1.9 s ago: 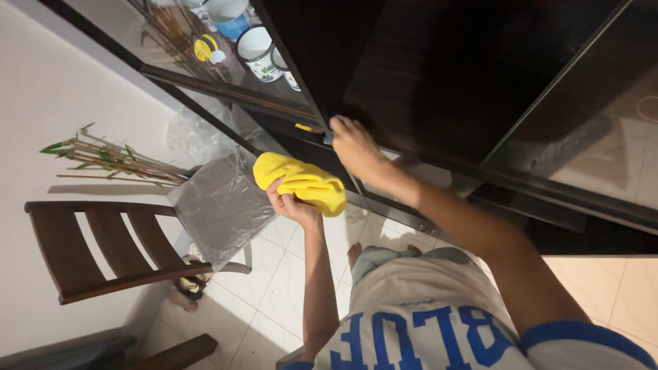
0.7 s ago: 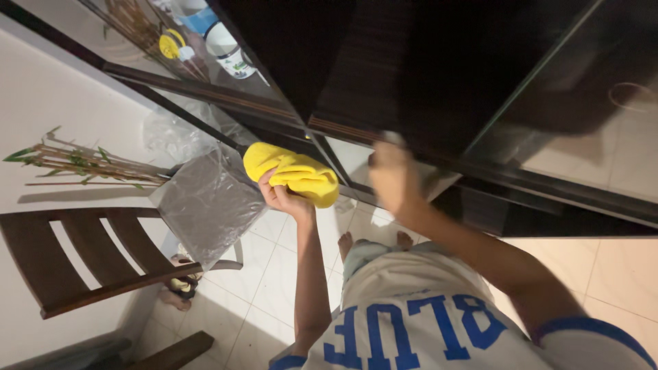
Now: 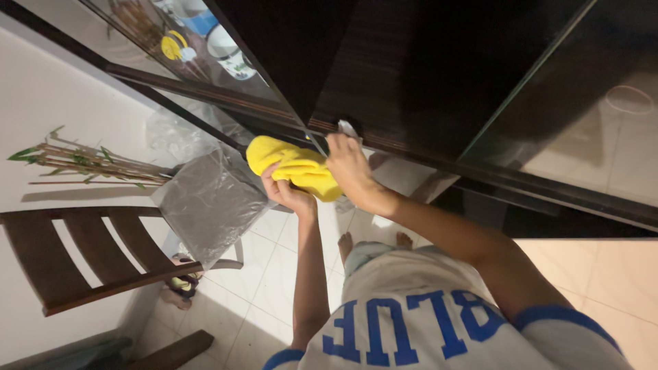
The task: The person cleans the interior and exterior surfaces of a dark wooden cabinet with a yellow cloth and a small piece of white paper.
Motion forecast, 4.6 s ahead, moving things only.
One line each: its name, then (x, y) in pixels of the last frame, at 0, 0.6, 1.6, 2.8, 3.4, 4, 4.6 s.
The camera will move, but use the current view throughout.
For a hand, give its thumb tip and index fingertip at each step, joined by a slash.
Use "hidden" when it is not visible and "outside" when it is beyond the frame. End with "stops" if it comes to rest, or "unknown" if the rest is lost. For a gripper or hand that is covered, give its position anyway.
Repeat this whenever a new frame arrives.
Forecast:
yellow cloth: (294, 166) (294, 170) (327, 150) (328, 145) (331, 141) (341, 139) (348, 137)
small white paper: (347, 129) (336, 119) (417, 115) (409, 107) (411, 116) hidden hidden
left hand: (282, 174)/(279, 164) (281, 177)/(279, 169) (314, 160)/(313, 151) (319, 141)/(323, 135) (325, 137)/(328, 125) (330, 133)/(332, 116) (338, 129)/(340, 112)
right hand: (341, 168)/(340, 156) (337, 152)/(336, 142) (392, 144)/(395, 134) (387, 126)/(395, 124) (387, 139)/(394, 138) (450, 38)/(457, 36) (430, 42)/(431, 42)

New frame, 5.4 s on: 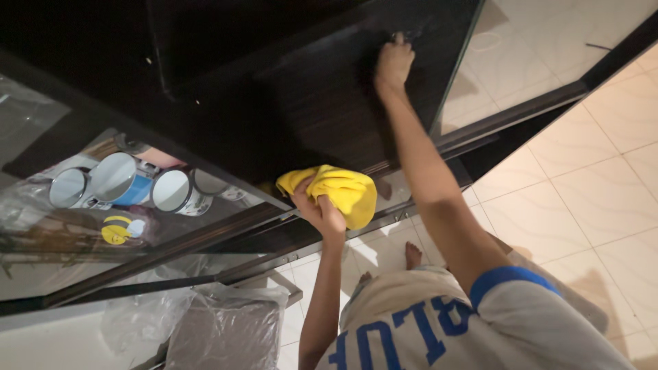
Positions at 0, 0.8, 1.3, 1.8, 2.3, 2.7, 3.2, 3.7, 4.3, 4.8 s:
yellow cloth: (333, 192) (334, 192) (337, 192) (336, 168) (340, 150) (323, 111) (323, 116) (344, 177) (318, 121) (323, 105)
small white paper: (399, 38) (373, 111) (375, 144) (405, 136) (409, 130) (410, 121) (413, 117) (412, 117) (416, 123) (405, 117)
left hand: (323, 193)/(313, 178) (316, 188)/(307, 173) (316, 186)/(310, 166) (368, 138)/(341, 113) (349, 105)/(318, 89) (326, 67)/(299, 51) (325, 78)/(301, 72) (341, 160)/(311, 155) (320, 82)/(293, 70) (340, 68)/(319, 55)
right hand: (383, 50)/(382, 53) (370, 137)/(372, 133) (382, 147)/(371, 134) (414, 138)/(398, 122) (413, 139)/(407, 115) (417, 129)/(408, 108) (420, 125)/(412, 103) (420, 124)/(408, 101) (422, 129)/(411, 108) (414, 124)/(408, 104)

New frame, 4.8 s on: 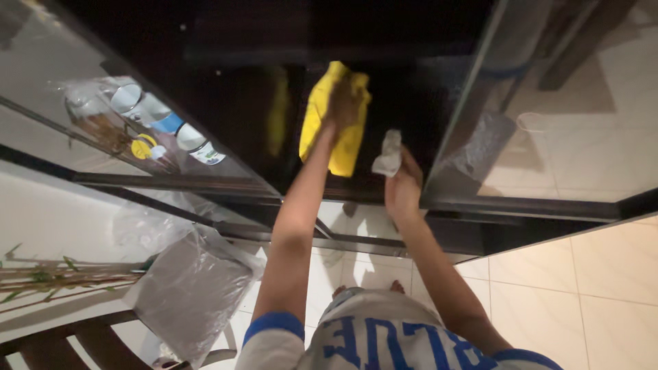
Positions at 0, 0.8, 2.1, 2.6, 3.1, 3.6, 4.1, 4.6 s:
yellow cloth: (336, 116) (309, 184) (326, 163) stops
small white paper: (389, 154) (341, 53) (308, 48) (358, 40) (366, 33) hidden hidden hidden
left hand: (362, 90)/(350, 72) (327, 167)/(319, 142) (345, 147)/(329, 128) stops
right hand: (393, 163)/(396, 144) (347, 52)/(347, 38) (313, 37)/(316, 37) (364, 37)/(363, 32) (371, 32)/(362, 32) (345, 22)/(350, 26) (333, 2)/outside outside

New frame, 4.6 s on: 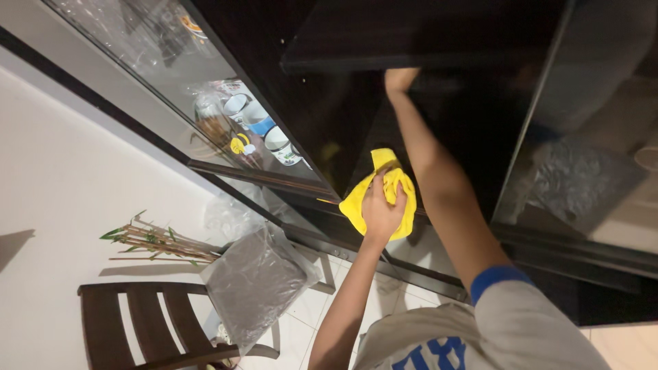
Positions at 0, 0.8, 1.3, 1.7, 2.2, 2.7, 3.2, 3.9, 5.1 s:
yellow cloth: (379, 197) (376, 193) (376, 192) (375, 197) (382, 205) (381, 205) (382, 205) (383, 208) (371, 124)
small white paper: hidden hidden hidden hidden (389, 95) (388, 107) (369, 154) (387, 122) (425, 106)
left hand: (401, 185)/(388, 166) (397, 178)/(385, 159) (399, 180)/(387, 158) (395, 180)/(384, 162) (402, 192)/(391, 174) (401, 194)/(390, 177) (400, 194)/(387, 179) (400, 194)/(385, 184) (390, 95)/(394, 75)
right hand: (396, 42)/(412, 34) (389, 10)/outside (368, 0)/outside (358, 38)/(362, 28) (392, 100)/(390, 99) (386, 111)/(387, 107) (371, 146)/(367, 145) (386, 124)/(394, 123) (431, 104)/(435, 102)

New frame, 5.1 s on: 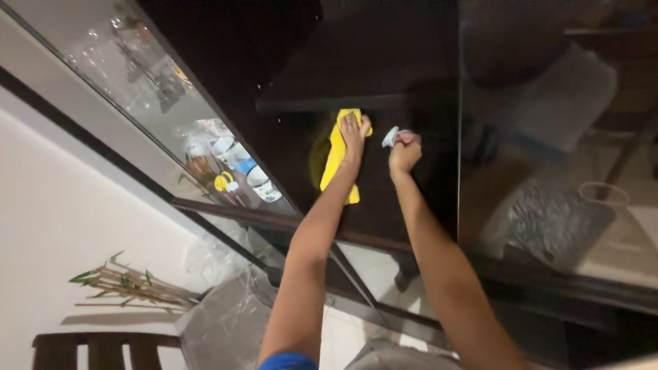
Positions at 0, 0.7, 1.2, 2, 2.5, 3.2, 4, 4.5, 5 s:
yellow cloth: (343, 152) (348, 118) (372, 116) (380, 138) (381, 178) (414, 165) (458, 175) (471, 165) (415, 222)
small white paper: (394, 137) (390, 136) (396, 135) (389, 185) (417, 228) (423, 252) (430, 256) (425, 256) (437, 265)
left hand: (361, 125)/(365, 107) (369, 78)/(367, 65) (412, 95)/(413, 80) (401, 154)/(411, 147) (396, 239)/(409, 220) (435, 184)/(432, 159) (476, 199)/(480, 172) (484, 185)/(493, 162) (406, 253)/(425, 236)
right hand: (399, 135)/(403, 133) (400, 134)/(402, 132) (407, 136)/(407, 132) (396, 194)/(402, 179) (402, 245)/(412, 232) (417, 257)/(422, 258) (426, 257)/(430, 259) (420, 259)/(424, 262) (445, 269)/(446, 271)

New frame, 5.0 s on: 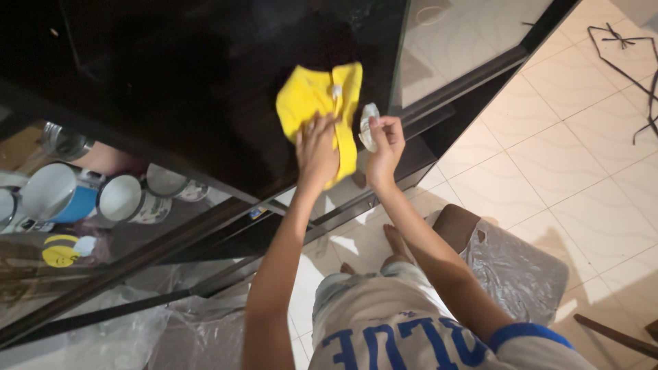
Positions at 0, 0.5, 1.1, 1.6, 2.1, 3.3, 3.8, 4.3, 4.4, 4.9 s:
yellow cloth: (321, 113) (334, 67) (355, 95) (370, 143) (380, 109) (299, 154) (275, 194) outside (263, 12) (311, 40)
small white paper: (368, 126) (395, 130) (436, 124) (459, 127) (458, 114) (441, 111) (449, 90) (416, 88) (418, 92) (435, 102)
sliding glass cabinet door: (463, 43) (463, 43) (463, 43) (463, 43) outside (339, 22) (348, 61) stops
left hand: (335, 144)/(337, 117) (357, 85)/(351, 56) (365, 123)/(367, 106) (381, 136)/(356, 115) (392, 99)/(377, 88) (295, 151)/(277, 151) (271, 205)/(255, 193) outside (257, 11)/outside (308, 91)/(302, 59)
right hand: (375, 124)/(377, 125) (404, 126)/(405, 128) (448, 118)/(446, 122) (471, 123)/(469, 126) (467, 110)/(468, 114) (451, 104)/(451, 107) (459, 87)/(459, 91) (428, 83)/(428, 88) (430, 84)/(430, 89) (445, 94)/(445, 100)

